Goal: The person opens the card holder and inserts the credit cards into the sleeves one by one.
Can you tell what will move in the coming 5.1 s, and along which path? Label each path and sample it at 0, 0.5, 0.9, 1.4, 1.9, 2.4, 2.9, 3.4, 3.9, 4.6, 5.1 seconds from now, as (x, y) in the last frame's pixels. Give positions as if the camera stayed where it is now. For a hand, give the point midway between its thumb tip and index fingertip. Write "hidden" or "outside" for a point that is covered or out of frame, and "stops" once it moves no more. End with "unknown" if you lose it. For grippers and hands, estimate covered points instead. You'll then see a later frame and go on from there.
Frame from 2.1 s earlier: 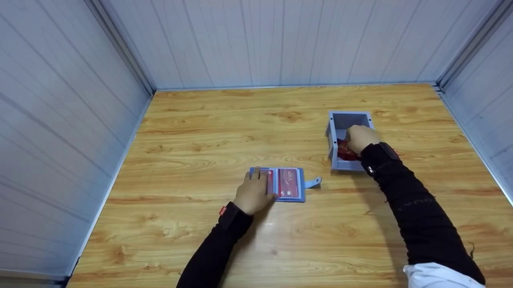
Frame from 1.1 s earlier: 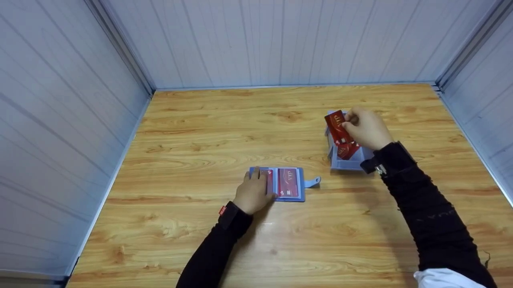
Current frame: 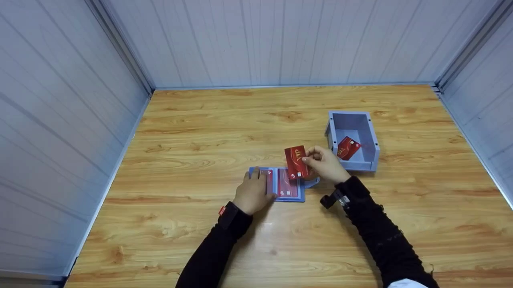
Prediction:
red VIP card: (297, 162) (301, 167) (302, 165) (304, 164) (305, 164) (305, 163) (305, 163) (305, 163) (301, 163) (287, 176) (286, 179)
left hand: (268, 182) (268, 182) (273, 180) (288, 187) (292, 190) (293, 191) (286, 184) (268, 175) (261, 174) (257, 175) (255, 175)
right hand: (301, 157) (305, 162) (307, 161) (308, 159) (309, 159) (310, 159) (310, 158) (309, 159) (305, 159) (291, 172) (290, 176)

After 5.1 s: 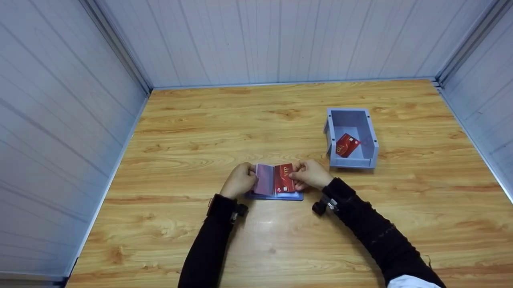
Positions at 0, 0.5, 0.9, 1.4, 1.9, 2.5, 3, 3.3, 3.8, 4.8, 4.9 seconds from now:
red VIP card: (285, 178) (284, 177) (281, 179) (278, 179) (276, 179) (275, 179) (272, 180) (270, 179) (266, 180) stops
right hand: (289, 174) (288, 173) (285, 175) (282, 175) (282, 176) (282, 175) (279, 174) (278, 174) (276, 174) (280, 177) (281, 179)

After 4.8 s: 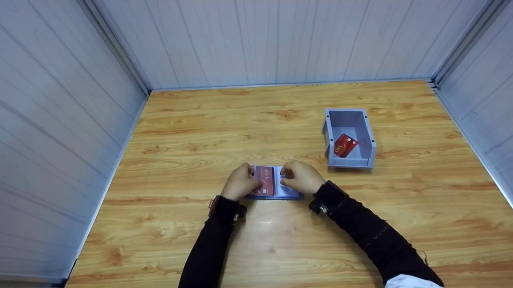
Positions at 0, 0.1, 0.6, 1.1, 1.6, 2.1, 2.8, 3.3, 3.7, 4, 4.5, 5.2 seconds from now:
left hand: (255, 178) (255, 178) (255, 178) (266, 181) stops
right hand: (279, 178) (280, 179) (283, 180) (284, 180) (299, 153) (332, 117) (334, 143) (335, 147) stops

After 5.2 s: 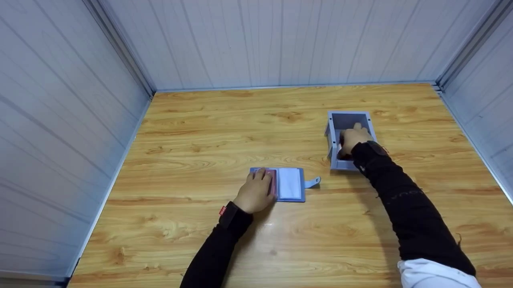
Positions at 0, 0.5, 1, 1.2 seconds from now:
red VIP card: (342, 149) (350, 151) (351, 139) (350, 132)
right hand: (339, 151) (345, 141) (351, 130) (353, 123)

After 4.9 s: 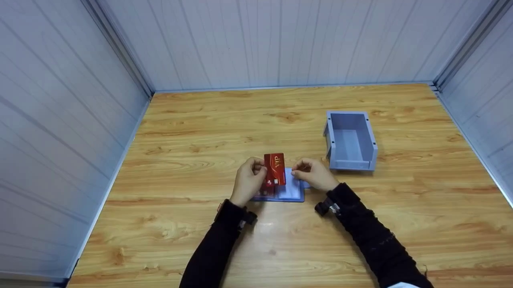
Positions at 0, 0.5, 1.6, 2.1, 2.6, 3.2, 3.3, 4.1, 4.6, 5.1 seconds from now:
red VIP card: (275, 170) (269, 177) (274, 182) (278, 182) (282, 182) (287, 183) stops
left hand: (263, 166) (257, 167) (265, 174) (267, 176) (272, 180) (277, 184) (277, 184) (276, 181) (253, 170) (250, 173)
right hand: (290, 172) (293, 179) (295, 180) stops

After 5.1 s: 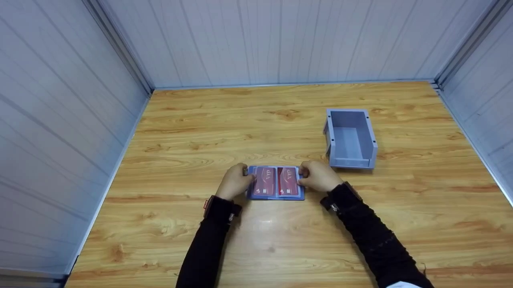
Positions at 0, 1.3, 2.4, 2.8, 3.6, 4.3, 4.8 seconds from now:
blue card holder: (277, 182) (283, 181) (288, 180) stops
left hand: (249, 171) (273, 170) (287, 183) stops

